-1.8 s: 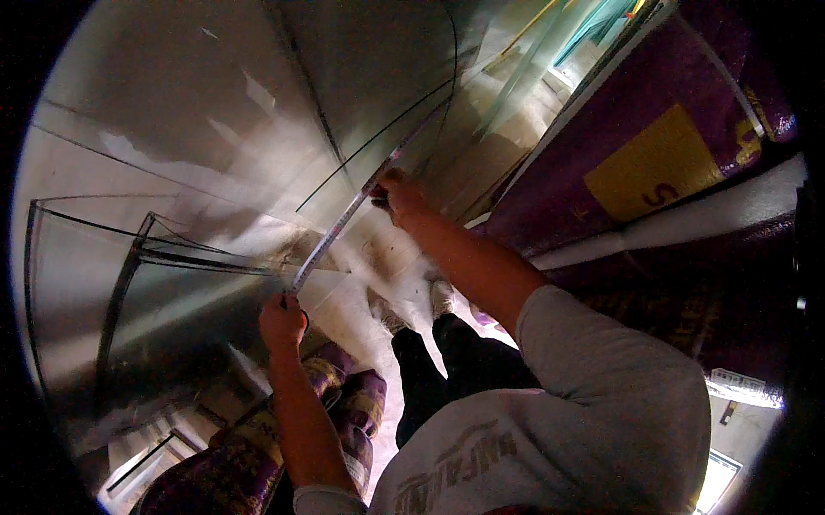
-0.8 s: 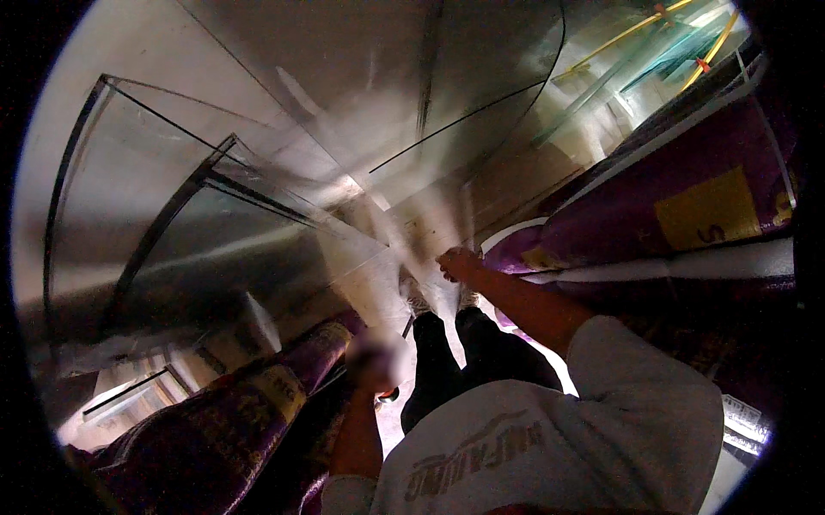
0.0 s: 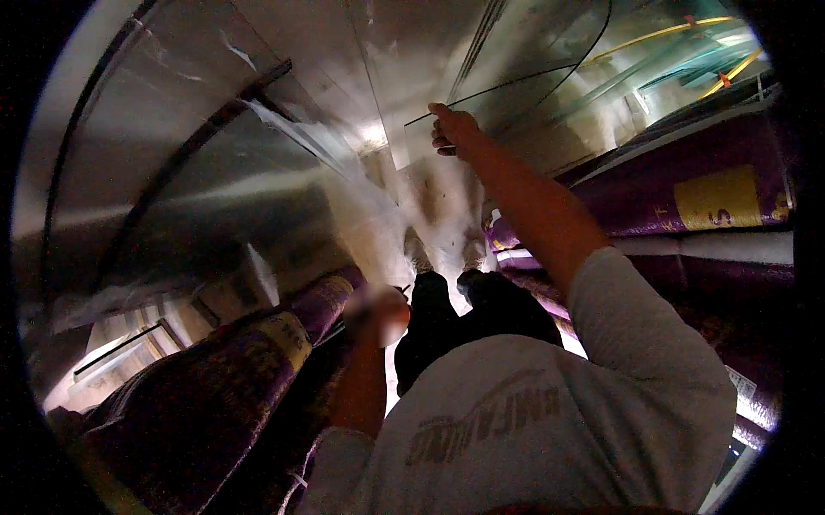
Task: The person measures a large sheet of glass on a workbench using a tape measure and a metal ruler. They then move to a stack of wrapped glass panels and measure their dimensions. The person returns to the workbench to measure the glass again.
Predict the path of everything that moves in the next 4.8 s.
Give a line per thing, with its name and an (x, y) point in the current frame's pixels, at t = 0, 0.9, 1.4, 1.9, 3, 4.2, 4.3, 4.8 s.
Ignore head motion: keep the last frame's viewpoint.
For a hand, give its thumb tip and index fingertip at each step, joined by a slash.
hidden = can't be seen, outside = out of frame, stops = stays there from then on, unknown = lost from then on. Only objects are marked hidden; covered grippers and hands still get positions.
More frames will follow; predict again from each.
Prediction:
clear rectangular glass pane: (483, 116) (485, 123) (494, 126) (492, 138) (473, 148) (455, 212) (455, 213) (436, 279)
left hand: (396, 295)/(397, 290) (430, 161)/(401, 138) (435, 155)/(427, 152) (423, 175)/(427, 166) (369, 235)/(369, 224) (381, 347)/(379, 342) (384, 351)/(382, 346) (411, 421)/(401, 414)
right hand: (430, 108)/(438, 125) (434, 128)/(438, 139) (433, 142)/(437, 151) (435, 149)/(439, 159) (488, 120)/(483, 141) (461, 189)/(460, 198) (460, 193)/(459, 201) (437, 275)/(443, 288)

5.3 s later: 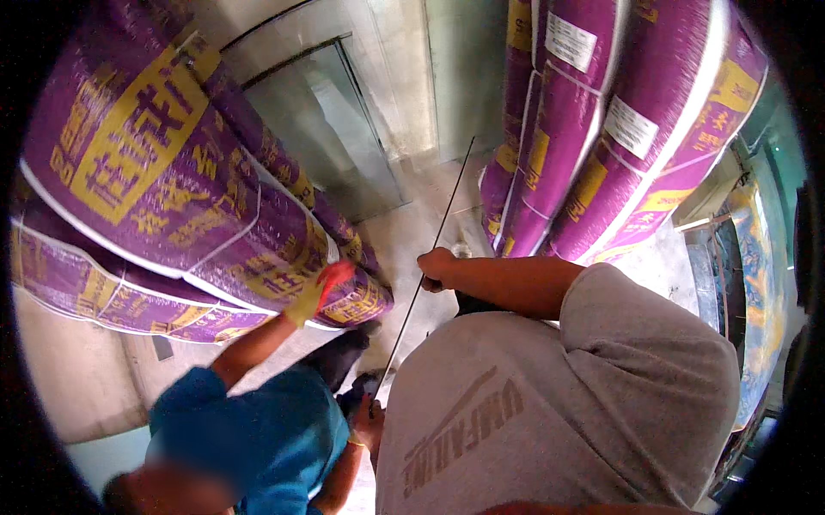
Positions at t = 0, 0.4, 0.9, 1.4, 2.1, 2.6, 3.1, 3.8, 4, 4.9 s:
clear rectangular glass pane: (425, 273) (450, 327) (498, 365) (602, 374) (636, 415) (637, 470) (693, 479) (756, 407) (751, 395) (754, 396)
left hand: (369, 403)/(365, 399) (381, 453)/(377, 451) (421, 452)/(417, 453) (559, 388)/(554, 381) (717, 380)/(718, 380) (716, 438)/(715, 437) unknown
right hand: (419, 262)/(421, 272) (451, 350)/(453, 346) (508, 385)/(510, 381) (637, 394)/(635, 392) (660, 444)/(658, 440) (648, 493)/(645, 484) (702, 498)/(695, 496) unknown

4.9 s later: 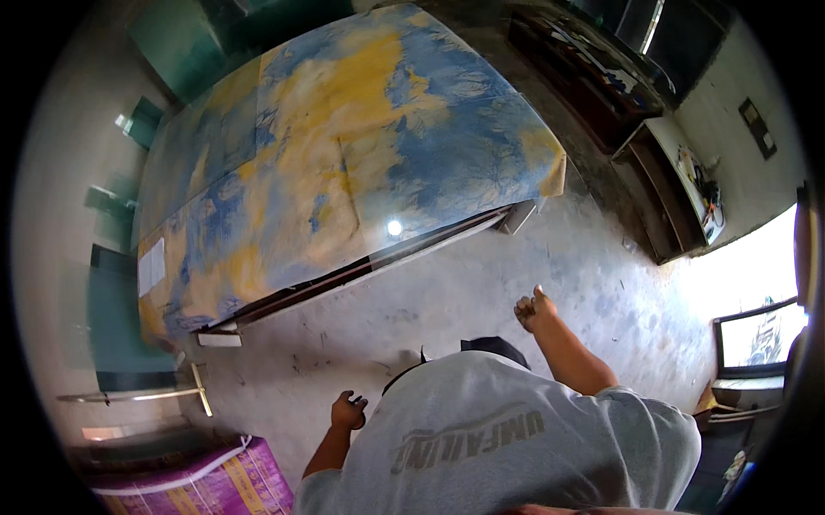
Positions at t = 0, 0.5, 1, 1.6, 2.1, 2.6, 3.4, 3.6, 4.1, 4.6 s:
black and orange tape measure: (356, 404) (385, 421) (428, 436) (406, 442) hidden hidden hidden (211, 427) (185, 351) (187, 331)
clear rectangular glass pane: (458, 167) (444, 144) (445, 150) (418, 128) stops
left hand: (367, 401)/(352, 392) (382, 399)/(371, 401) (421, 416)/(414, 424) (401, 426)/(399, 421) (373, 446)/(381, 444) (306, 437)/(313, 435) (241, 439)/(244, 440) (203, 417)/(210, 419) (174, 347)/(187, 347) (184, 339)/(189, 341)
right hand: (537, 285)/(536, 303) (503, 192)/(497, 199) (512, 195)/(505, 204) (438, 287)/(445, 294) (369, 352)/(374, 353) (303, 375)/(309, 371) (235, 364)/(242, 364) (217, 364)/(225, 366) (182, 362)/(188, 350) (183, 340)/(187, 331)

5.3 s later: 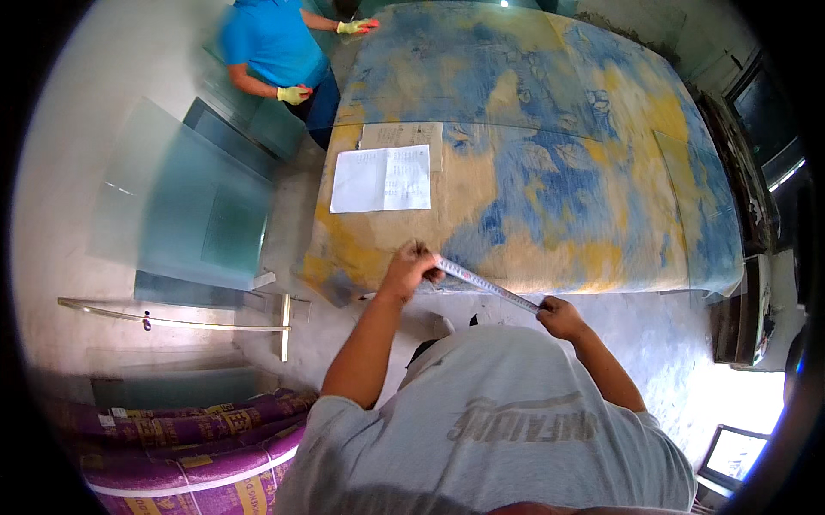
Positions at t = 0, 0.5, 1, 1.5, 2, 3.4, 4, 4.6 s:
black and orange tape measure: (544, 310) (573, 373) (579, 367) (579, 372) (578, 377) (600, 381) (587, 377) (587, 373)
open white notebook: (382, 179) (384, 178) (384, 179) (384, 175) (512, 228) stops
left hand: (436, 255)/(433, 257) (386, 229)/(384, 212) (385, 230)/(382, 212) (393, 230)/(390, 205) (532, 244)/(533, 213) (477, 286)/(491, 260) (478, 287)/(496, 266) (500, 286)/(485, 252)
right hand: (540, 315)/(543, 313) (570, 372)/(569, 374) (574, 362)/(572, 366) (574, 370)/(573, 373) (579, 370)/(573, 375) (600, 379)/(596, 381) (585, 376)/(582, 379) (582, 371)/(580, 375)

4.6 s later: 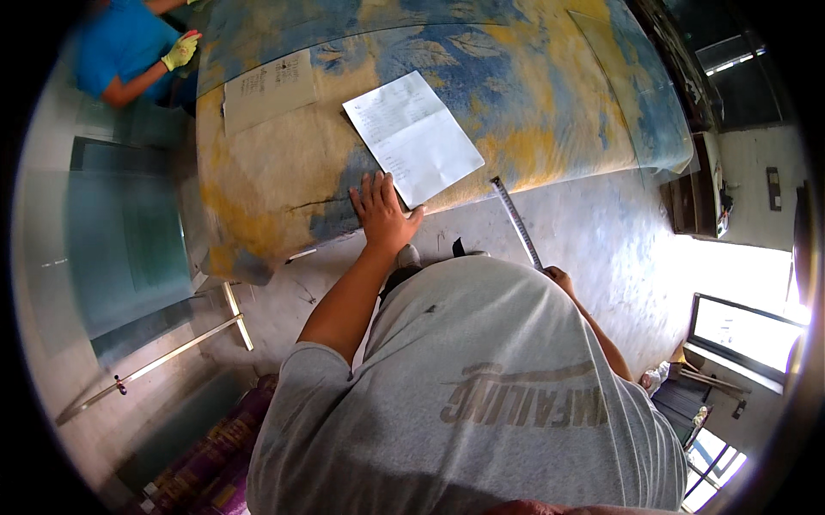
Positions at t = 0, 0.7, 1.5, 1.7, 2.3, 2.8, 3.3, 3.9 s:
black and orange tape measure: (547, 274) (544, 287) (577, 268) (592, 265) (563, 217) (505, 208) (549, 212) (571, 216)
left hand: (418, 208)/(389, 174) (409, 207)/(384, 176) (532, 254)/(521, 232) (584, 265)/(575, 239) (564, 226)/(554, 220) (488, 217)/(480, 216) (539, 217)/(532, 214) (551, 217)/(541, 219)
right hand: (541, 274)/(540, 277) (540, 287)/(538, 288) (577, 265)/(573, 270) (601, 254)/(594, 255) (638, 215)/(631, 213) (658, 209)/(656, 209) (638, 181)/(635, 184) (642, 182)/(638, 188)

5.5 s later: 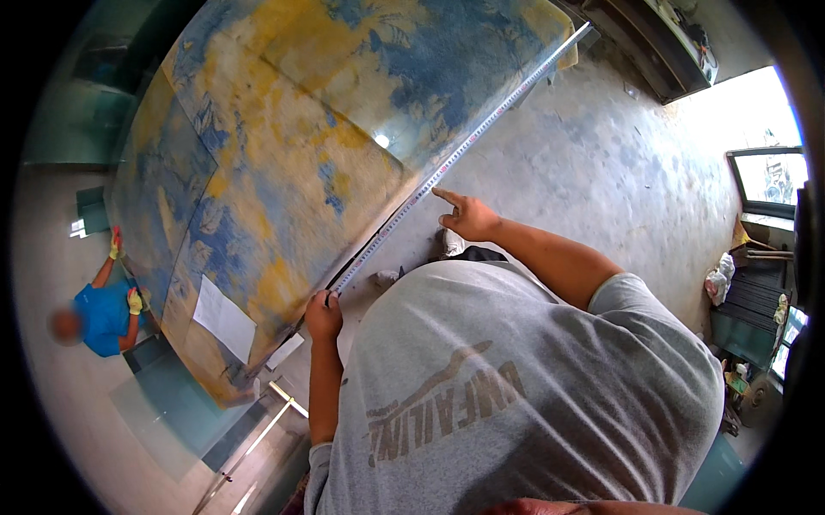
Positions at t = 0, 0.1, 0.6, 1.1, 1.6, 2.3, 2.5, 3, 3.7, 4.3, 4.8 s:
black and orange tape measure: (327, 297) (328, 299) (329, 297) (328, 299) (341, 298) (454, 231) (514, 229) (540, 223) (536, 238) (537, 238) (521, 226)
left hand: (335, 294)/(331, 296) (335, 294)/(331, 296) (335, 294)/(331, 294) (335, 294)/(331, 296) (348, 293)/(350, 302) (393, 244)/(369, 226) (337, 249)/(302, 241) (335, 263)/(296, 258) (332, 265)/(293, 260) (332, 268)/(294, 261) (338, 267)/(303, 260)
right hand: (445, 222)/(438, 191) (445, 222)/(438, 191) (446, 223)/(439, 190) (447, 223)/(440, 191) (438, 232)/(435, 219) (456, 231)/(443, 223) (507, 221)/(499, 220) (532, 215)/(529, 214) (526, 223)/(527, 226) (527, 221)/(529, 227) (505, 206)/(506, 214)

